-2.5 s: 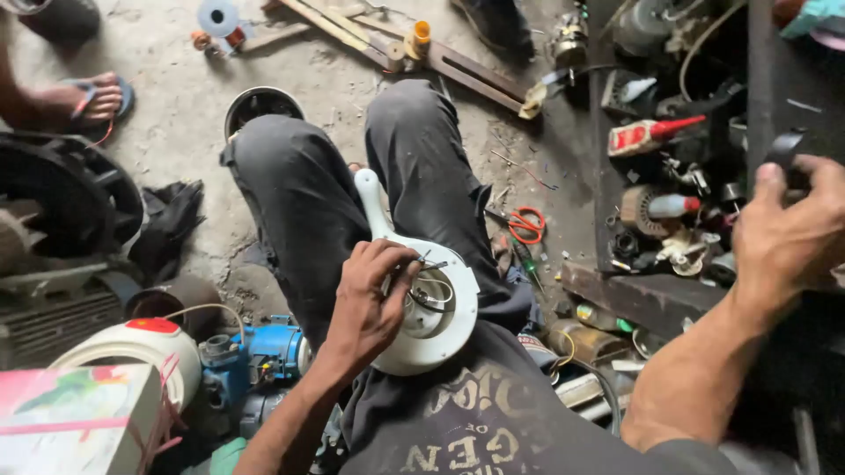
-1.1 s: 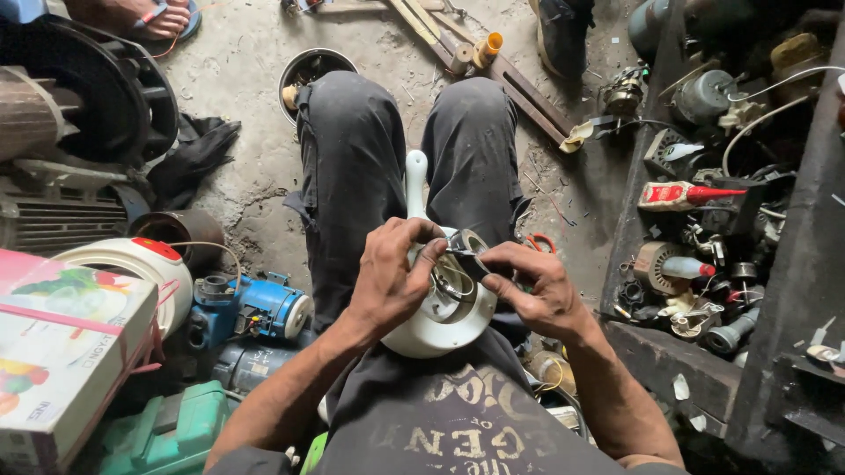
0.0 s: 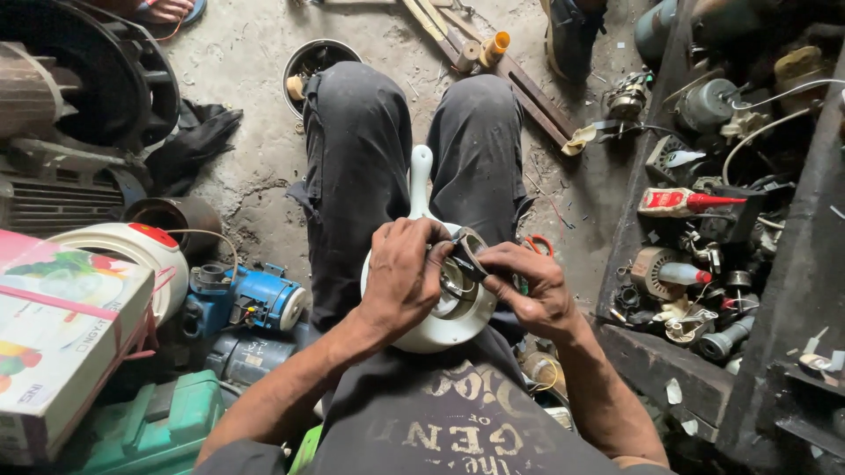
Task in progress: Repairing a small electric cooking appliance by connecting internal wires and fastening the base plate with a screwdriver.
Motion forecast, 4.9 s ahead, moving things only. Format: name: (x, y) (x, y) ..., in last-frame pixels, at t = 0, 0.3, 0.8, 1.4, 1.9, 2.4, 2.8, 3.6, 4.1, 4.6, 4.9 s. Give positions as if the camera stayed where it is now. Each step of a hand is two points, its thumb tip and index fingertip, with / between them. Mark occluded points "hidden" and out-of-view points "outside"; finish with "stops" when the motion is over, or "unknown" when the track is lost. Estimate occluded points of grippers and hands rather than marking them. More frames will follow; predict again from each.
black electrical tape roll: (471, 251) (471, 265) (495, 243) (467, 220) (465, 233) (458, 228) (458, 235) (450, 257) (474, 273) (464, 237) (462, 268)
left hand: (451, 242)/(446, 242) (446, 245)/(447, 244) (455, 258)/(457, 255) (452, 252)/(450, 252) (447, 249)/(446, 254) (457, 257)/(439, 252) (445, 251)/(449, 234) (440, 240)/(436, 245) (447, 252)/(449, 248) (453, 257)/(451, 255) (446, 256)/(445, 260)
right hand: (484, 278)/(474, 266) (485, 281)/(472, 270) (538, 274)/(539, 220) (476, 254)/(498, 244) (476, 270)/(483, 249) (452, 264)/(459, 243) (455, 261)/(453, 242) (454, 265)/(447, 258) (487, 264)/(504, 263) (463, 264)/(484, 256) (469, 275)/(487, 273)

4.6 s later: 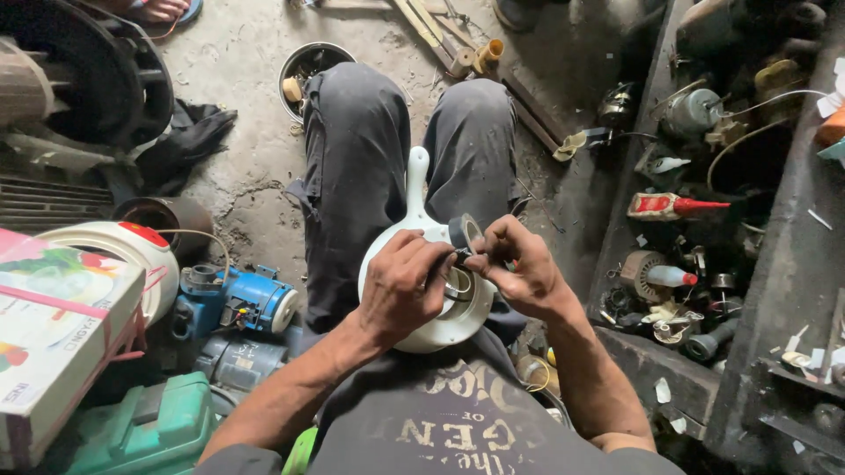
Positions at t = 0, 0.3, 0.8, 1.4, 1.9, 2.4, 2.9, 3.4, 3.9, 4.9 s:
black electrical tape roll: (466, 235) (464, 265) (469, 265) (477, 270) (470, 232) (471, 272) (467, 241) (475, 235) (489, 241) (491, 268)
left hand: (456, 253)/(455, 252) (450, 252)/(449, 256) (450, 252)/(453, 243) (447, 249)/(450, 242) (458, 256)/(457, 251) (452, 245)/(449, 240) (452, 251)/(452, 245) (456, 259)/(460, 254) (464, 252)/(462, 233) (467, 256)/(471, 251)
right hand: (465, 261)/(486, 253) (471, 272)/(488, 270) (489, 280)/(508, 275) (499, 270)/(525, 263) (471, 267)/(487, 244) (484, 270)/(507, 265) (477, 261)/(490, 246) (471, 269)/(487, 243) (471, 265)/(493, 266) (481, 287)/(500, 291)

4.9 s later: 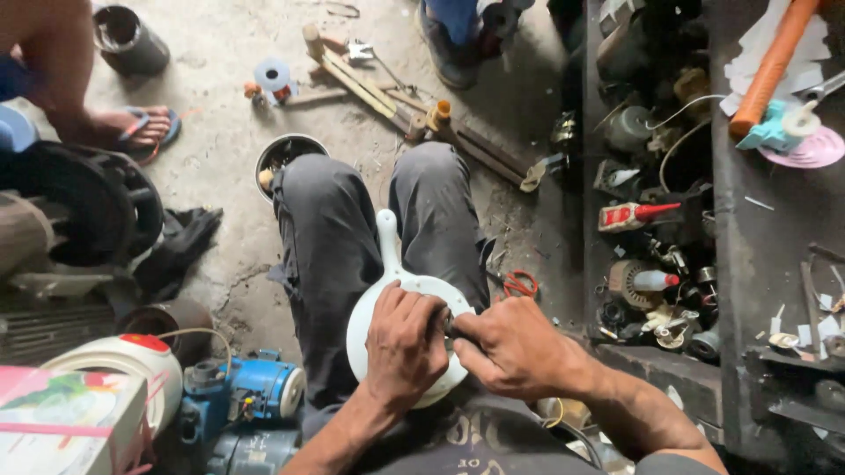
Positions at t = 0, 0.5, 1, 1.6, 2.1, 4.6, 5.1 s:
pink and white electric cooking pot: (411, 339) (435, 347) (413, 335) (428, 315) (417, 320) (442, 298) (442, 298)
black electrical tape roll: (462, 330) (666, 229) (726, 242) (788, 255) stops
black power cord with connector block: hidden hidden hidden (474, 287) (507, 316) (667, 207) (621, 186)
left hand: (442, 317)/(444, 313) (420, 297)/(426, 285) (410, 287)/(405, 288) (409, 333)/(397, 259) (383, 349)/(388, 277) (576, 230)/(588, 172) (601, 235)/(599, 192)
right hand: (460, 346)/(480, 346) (637, 238)/(660, 209) (753, 218)/(753, 267) (479, 309)/(467, 290) (507, 318)/(501, 304) (742, 181)/(720, 132) unknown

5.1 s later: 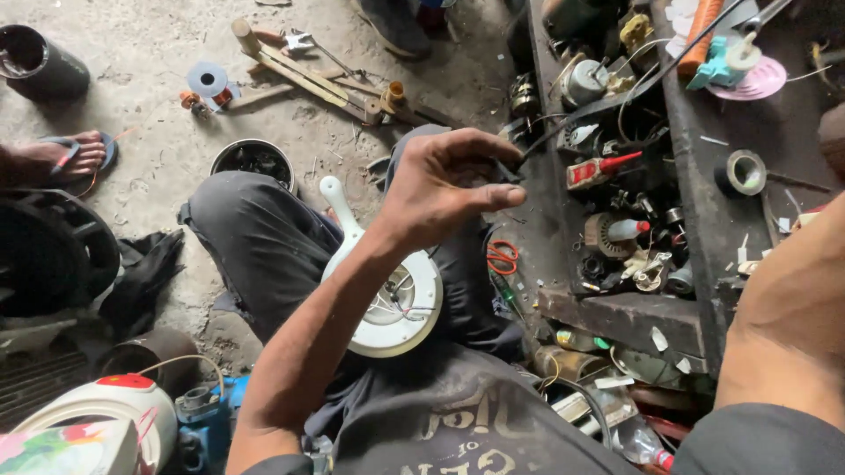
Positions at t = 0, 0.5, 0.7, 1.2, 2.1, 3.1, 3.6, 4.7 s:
pink and white electric cooking pot: (383, 297) (383, 297) (383, 297) (383, 297) (380, 273) (376, 275) (383, 267) (384, 265)
black power cord with connector block: (541, 142) (524, 199) (477, 209) (483, 233) (456, 262) (445, 254) (432, 260) (430, 258)
left hand: (528, 199)/(521, 152) (498, 220)/(472, 129) (492, 234)/(485, 142) (465, 262)/(490, 188) (384, 300)/(390, 287) (435, 281)/(434, 247) (413, 276)/(416, 260) (398, 272)/(392, 231)

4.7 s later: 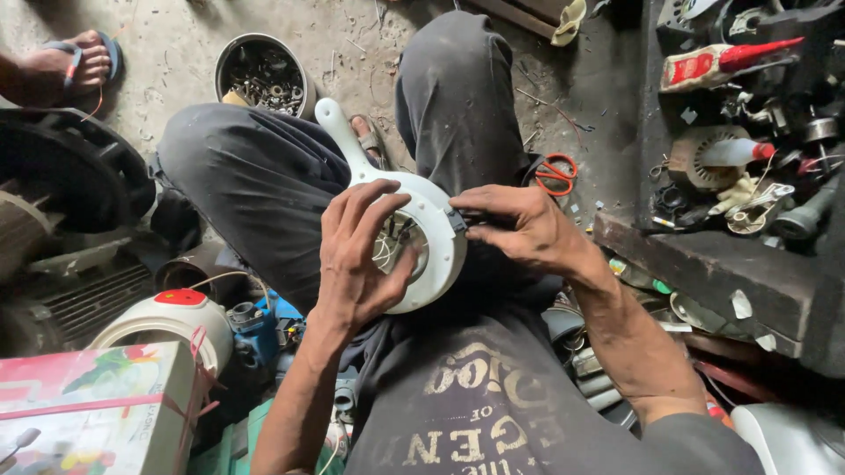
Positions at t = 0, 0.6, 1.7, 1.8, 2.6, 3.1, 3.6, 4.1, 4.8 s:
pink and white electric cooking pot: (399, 241) (397, 237) (403, 261) (403, 263) (408, 284) (414, 289) (397, 291) (410, 276) (403, 283)
black power cord with connector block: (461, 218) (467, 215) (454, 253) (453, 258) (452, 287) (469, 290) (459, 284) hidden hidden
left hand: (419, 241)/(409, 195) (462, 232)/(465, 188) (404, 196)/(393, 182) (407, 200)/(399, 195) (413, 249)/(421, 222) (399, 233)/(428, 223) (377, 234)/(370, 198) (388, 288)/(373, 221) (391, 300)/(373, 228)
right hand: (467, 233)/(452, 208) (486, 213)/(474, 213) (465, 257)/(451, 232) (463, 265)/(451, 239) (450, 296)/(441, 264) (479, 294)/(462, 228) (460, 299)/(425, 234) (454, 318)/(459, 296) (469, 296)/(454, 286)

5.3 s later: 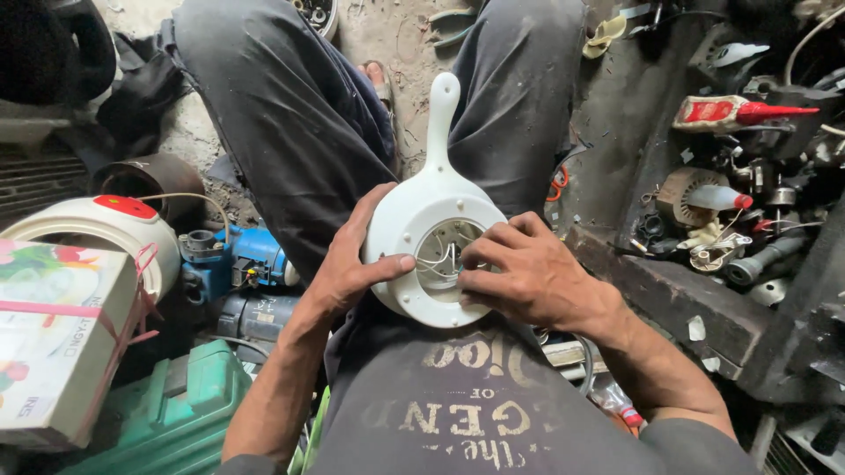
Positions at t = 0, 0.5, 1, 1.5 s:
pink and white electric cooking pot: (440, 251) (440, 243) (455, 211) (491, 150)
left hand: (417, 267)/(397, 183) (411, 274)/(393, 173) (441, 306)/(407, 132) (381, 299)/(368, 89)
right hand: (452, 293)/(455, 277) (512, 260)/(512, 218) (509, 287)/(520, 161) (531, 203)/(622, 138)

